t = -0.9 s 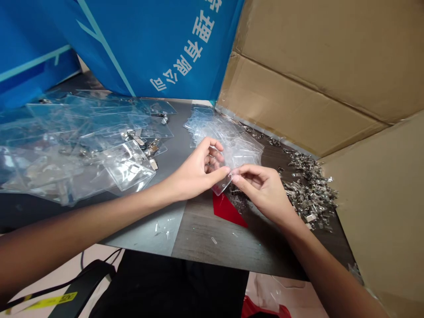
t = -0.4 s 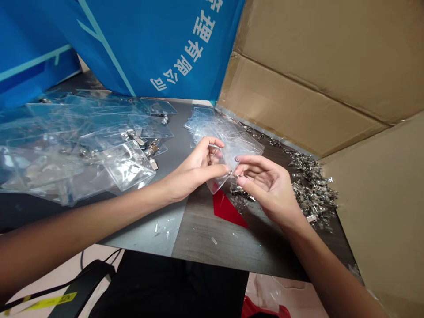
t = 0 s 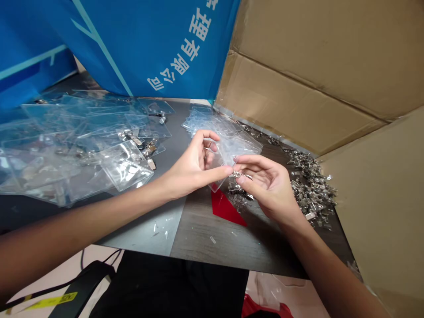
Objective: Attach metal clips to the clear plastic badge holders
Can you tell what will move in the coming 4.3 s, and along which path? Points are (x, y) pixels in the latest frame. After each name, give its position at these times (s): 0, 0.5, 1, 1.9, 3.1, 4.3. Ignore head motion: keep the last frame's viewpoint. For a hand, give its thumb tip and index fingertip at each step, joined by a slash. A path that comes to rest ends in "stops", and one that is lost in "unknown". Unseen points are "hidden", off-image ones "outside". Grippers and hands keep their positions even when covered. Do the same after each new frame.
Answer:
clear plastic badge holder: (222, 165) (222, 163) (222, 157) (172, 118) hidden hidden
clear plastic badge holder: hidden hidden hidden (215, 160) (213, 162) (202, 161)
left hand: (233, 170)/(219, 144) (234, 173)/(217, 142) (235, 174)/(216, 141) (189, 128)/(182, 112) (201, 154)/(204, 150) (176, 141)/(177, 145)
right hand: (234, 179)/(235, 163) (235, 179)/(236, 165) (232, 177)/(235, 168) (244, 192)/(239, 183) (248, 160)/(244, 165) (220, 177)/(221, 176)

